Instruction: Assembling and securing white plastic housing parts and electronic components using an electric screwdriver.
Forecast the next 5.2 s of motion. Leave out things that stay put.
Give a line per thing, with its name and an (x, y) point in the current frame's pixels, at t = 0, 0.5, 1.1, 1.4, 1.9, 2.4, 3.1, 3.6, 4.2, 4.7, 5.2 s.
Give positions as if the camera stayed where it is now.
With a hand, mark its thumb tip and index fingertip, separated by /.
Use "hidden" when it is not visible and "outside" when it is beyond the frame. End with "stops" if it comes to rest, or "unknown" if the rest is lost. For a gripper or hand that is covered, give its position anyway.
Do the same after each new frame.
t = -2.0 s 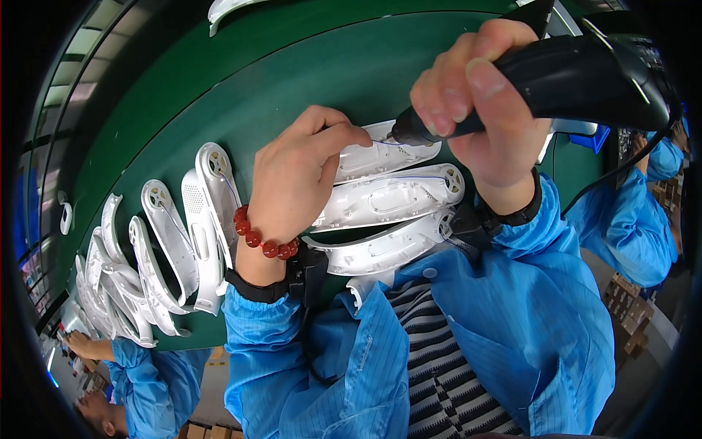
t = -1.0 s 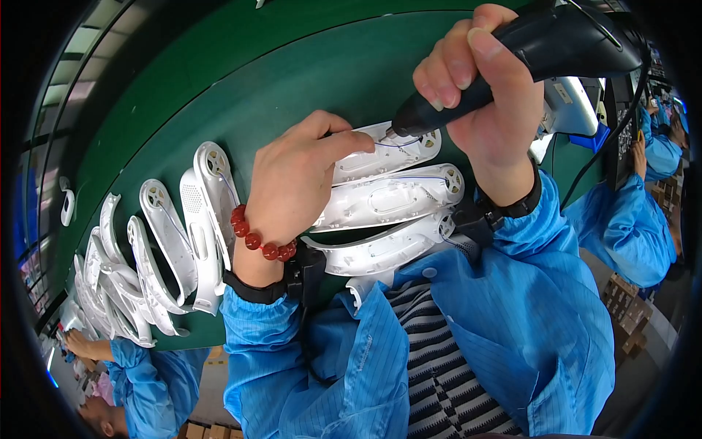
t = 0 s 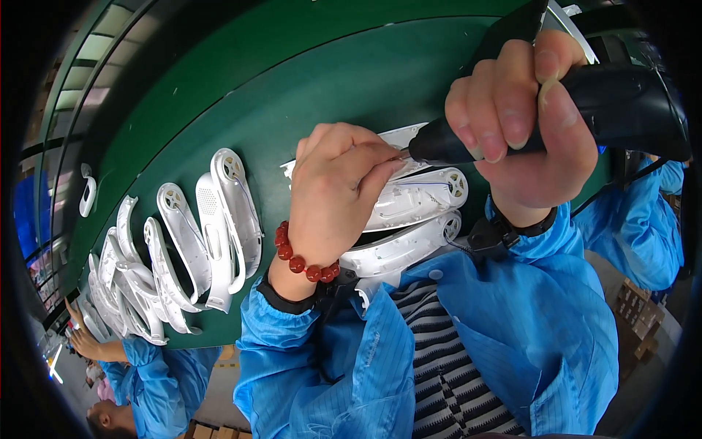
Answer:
black electric screwdriver: (554, 115) (541, 86) (551, 124) (666, 162) (679, 203) hidden (650, 167) (619, 181) (553, 127) (545, 113) (572, 126)
white plastic housing with blue wire: (367, 151) (375, 158) (368, 154) (353, 78) outside outside outside outside hidden hidden hidden
white plastic housing with blue wire: (242, 22) (242, 22) (242, 22) (242, 22) outside (358, 172) (367, 178) (367, 186) (352, 188) (352, 187) (363, 182)
left hand: (391, 170)/(389, 156) (383, 171)/(375, 151) (370, 166)/(361, 141) (311, 84)/(303, 68) outside (291, 190)/(282, 127) (306, 166)/(301, 161) (329, 172)/(318, 169) stops
right hand: (562, 103)/(547, 72) (478, 81)/(475, 52) (405, 125)/(428, 83) (624, 130)/(630, 97) (664, 149)/(671, 137) unknown

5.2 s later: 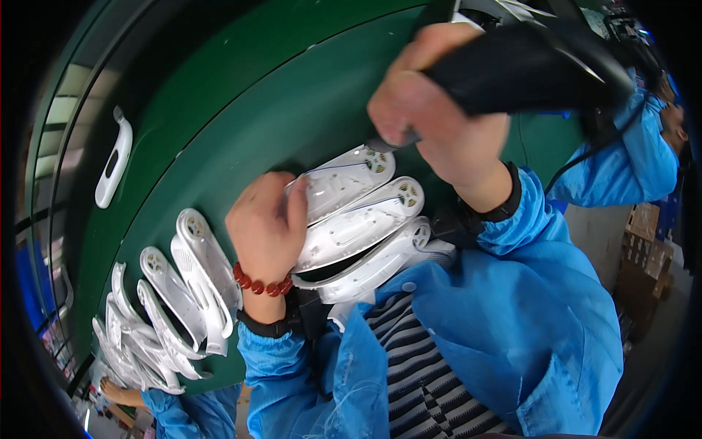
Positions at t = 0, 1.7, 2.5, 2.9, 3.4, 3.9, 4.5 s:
black electric screwdriver: (505, 79) (587, 118) (600, 145) (591, 118) (586, 153) (531, 182) (516, 229)
white plastic housing with blue wire: (335, 184) (338, 183) (333, 174) (334, 182) (313, 184) stops
left hand: (300, 183)/(290, 187) (294, 183)/(287, 185) (294, 184)/(285, 151) (313, 192)/(309, 164) (348, 215)/(340, 179) (351, 213)/(341, 206) (349, 214)/(342, 199)
right hand: (422, 81)/(425, 66) (591, 100)/(579, 74) (632, 134)/(632, 103) (574, 100)/(570, 75) (609, 128)/(603, 102) (526, 166)/(506, 118) (558, 201)/(533, 147)

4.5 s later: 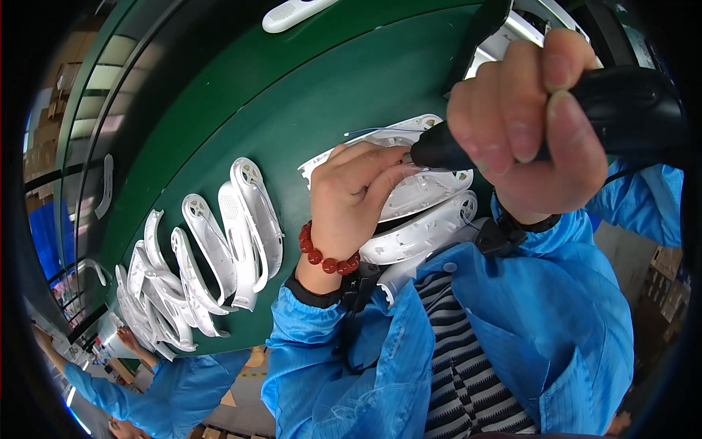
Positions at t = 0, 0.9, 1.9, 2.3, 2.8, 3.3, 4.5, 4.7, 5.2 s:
black electric screwdriver: (554, 123) outside outside outside (247, 329) (639, 249) (607, 111) (607, 108) (600, 123)
white plastic housing with blue wire: (298, 11) hidden hidden outside (188, 273) stops
left hand: (405, 173)/(401, 158) (285, 174)/(299, 157) (320, 142)/(322, 132) (320, 144)/(329, 125) (316, 149)/(322, 124) (420, 196)/(432, 173) (374, 195)/(385, 225) (376, 197)/(383, 220) (369, 214)/(380, 228)
right hand: (578, 104)/(554, 64) outside outside outside (239, 302)/(200, 313) (630, 276)/(651, 201) (598, 187)/(586, 128) (602, 198)/(582, 134) (533, 202)/(539, 138)

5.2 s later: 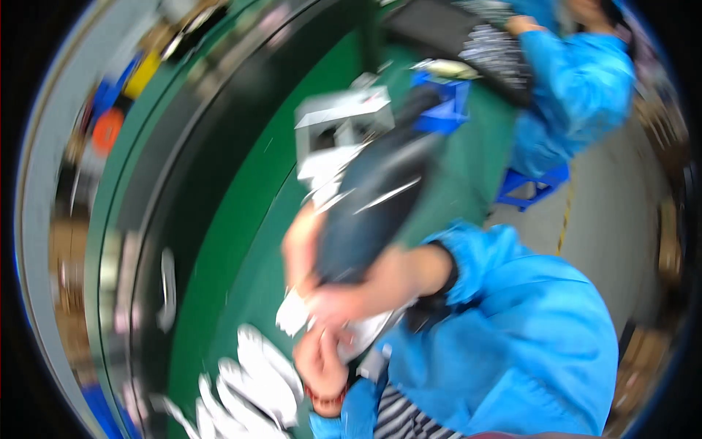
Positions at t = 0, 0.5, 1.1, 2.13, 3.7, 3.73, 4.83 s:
black electric screwdriver: (367, 209) (340, 297) (346, 287) (283, 260) (342, 303) (342, 304) (331, 256)
white plastic housing with blue wire: (296, 307) (296, 307) (296, 307) (304, 294) (289, 302) (289, 302) (312, 284)
left hand: (322, 329)/(339, 333) (351, 330)/(361, 321) (346, 329)/(356, 323) (278, 296)/(277, 291) (328, 323)/(337, 324) (328, 322)/(338, 324) (305, 289)/(299, 279)
right hand: (312, 314)/(303, 281) (373, 309)/(334, 263) (375, 280)/(341, 252) (279, 259)/(267, 249) (365, 324)/(339, 281) (366, 326)/(340, 283) (333, 261)/(322, 240)

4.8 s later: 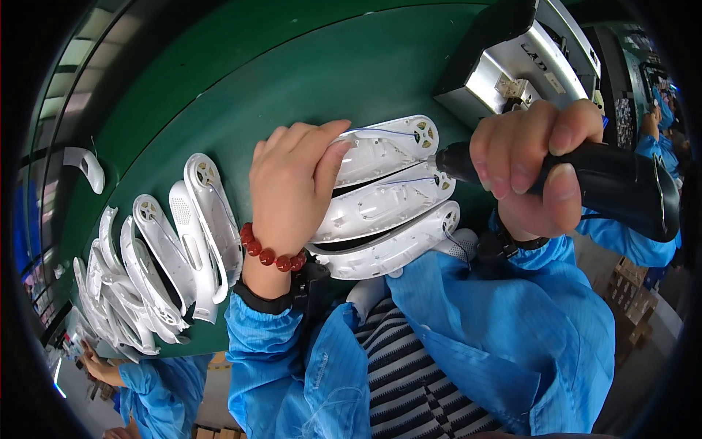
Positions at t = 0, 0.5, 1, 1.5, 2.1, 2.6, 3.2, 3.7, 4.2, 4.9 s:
black electric screwdriver: (565, 176) (553, 161) (566, 211) hidden (663, 106) (633, 172) (576, 189) (595, 181) (635, 158) (624, 129)
white plastic housing with blue wire: (371, 151) (372, 151) (363, 154) outside outside outside outside outside outside hidden
white plastic housing with blue wire: (118, 48) (118, 48) (118, 48) (118, 48) outside (384, 170) stops
white plastic housing with blue wire: (86, 166) (86, 166) (86, 166) (86, 166) (86, 166) (86, 166) (188, 49) (361, 161) (366, 154) (380, 146)
left hand: (344, 149)/(344, 129) (337, 144)/(345, 130) (337, 139)/(335, 136) outside outside (222, 189)/(233, 134) (192, 75)/(189, 34) (341, 121)/(340, 101) (322, 150)/(302, 135) (317, 146)/(308, 141)
right hand: (569, 187)/(563, 141) (533, 163)/(541, 120) (470, 201)/(499, 163) unknown

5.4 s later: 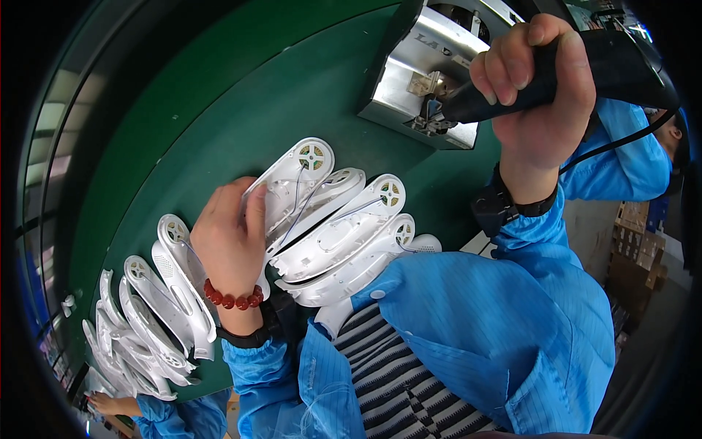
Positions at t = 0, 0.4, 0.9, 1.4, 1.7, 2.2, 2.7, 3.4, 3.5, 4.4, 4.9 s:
black electric screwdriver: (557, 87) (555, 85) (400, 59) (371, 44) (364, 41) (494, 87) (567, 106) (566, 110) (568, 107) (403, 111) (396, 186)
white plastic housing with blue wire: (287, 187) (291, 184) (274, 195) (270, 193) (269, 195) (282, 191) (286, 185) (290, 179) (291, 183) (274, 196) (270, 195)
left hand: (258, 189)/(250, 185) (267, 183)/(259, 171) (274, 180)/(268, 181) (271, 179)/(268, 182) (269, 179)/(264, 181) (264, 181)/(258, 187) unknown

